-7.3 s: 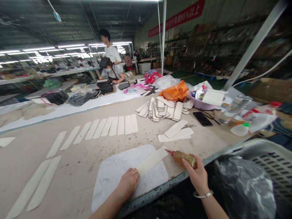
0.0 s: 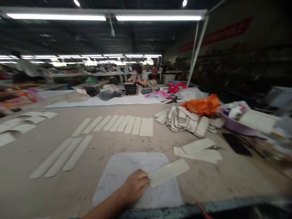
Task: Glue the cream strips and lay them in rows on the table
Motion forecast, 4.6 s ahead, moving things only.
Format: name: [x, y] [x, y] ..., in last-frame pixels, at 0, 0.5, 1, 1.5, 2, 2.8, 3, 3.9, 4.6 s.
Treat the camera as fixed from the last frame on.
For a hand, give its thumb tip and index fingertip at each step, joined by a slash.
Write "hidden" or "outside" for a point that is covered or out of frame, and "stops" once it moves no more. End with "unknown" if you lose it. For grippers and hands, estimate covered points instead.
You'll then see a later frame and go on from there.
glue squeeze bottle with red nozzle: hidden [188, 210] [175, 204] [204, 198] [174, 201] [193, 201] [175, 201] [208, 204] [219, 199]

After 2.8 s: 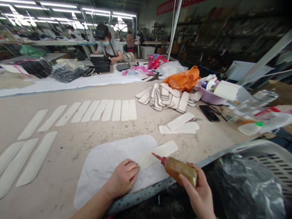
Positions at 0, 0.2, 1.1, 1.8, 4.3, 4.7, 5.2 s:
glue squeeze bottle with red nozzle: [179, 170] [163, 176] [191, 169] [198, 162] [198, 183] [206, 180] [209, 179]
right hand: [182, 175]/[188, 165] [167, 181]/[173, 169] [193, 173]/[201, 166] [201, 165]/[208, 159] [208, 186]/[203, 175] [217, 183]/[210, 174] [222, 184]/[214, 175]

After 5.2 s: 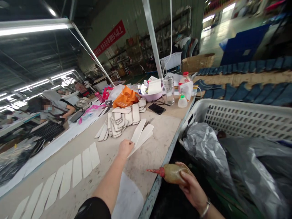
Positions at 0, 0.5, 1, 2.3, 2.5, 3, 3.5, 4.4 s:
glue squeeze bottle with red nozzle: [174, 173] [172, 176] [164, 186] [152, 164] [153, 166] [135, 206] [151, 186] [154, 168]
cream strip: [138, 132] [136, 133] [129, 183] [126, 184] stops
left hand: [133, 143]/[133, 143] [125, 145]/[126, 145] [109, 218]/[111, 211] outside/[121, 218] outside/[121, 217] outside/[121, 218] outside/[121, 218] outside/[121, 218]
right hand: [181, 171]/[178, 164] [179, 174]/[176, 165] [167, 186]/[167, 174] [152, 167]/[156, 158] [153, 169]/[158, 159] [136, 212]/[139, 193] [152, 189]/[156, 175] [155, 170]/[159, 160]

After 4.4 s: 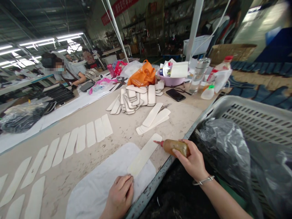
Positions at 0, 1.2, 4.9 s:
glue squeeze bottle with red nozzle: [174, 148] [180, 143] hidden
cream strip: [144, 156] [144, 156] [40, 215]
left hand: [131, 184]/[135, 180] [131, 182]/[134, 179] outside
right hand: [176, 150]/[180, 142] [182, 144]/[186, 137] unknown

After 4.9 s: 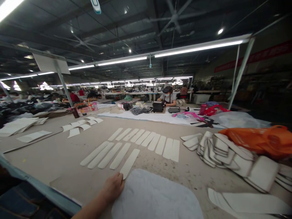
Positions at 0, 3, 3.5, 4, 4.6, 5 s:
cream strip: [130, 163] [137, 158] [132, 160] [148, 164] stops
left hand: [122, 179]/[122, 180] [127, 170]/[127, 170] [124, 171]/[124, 172] [138, 170]/[138, 170] [238, 204]/[234, 204] [238, 199]/[234, 201]

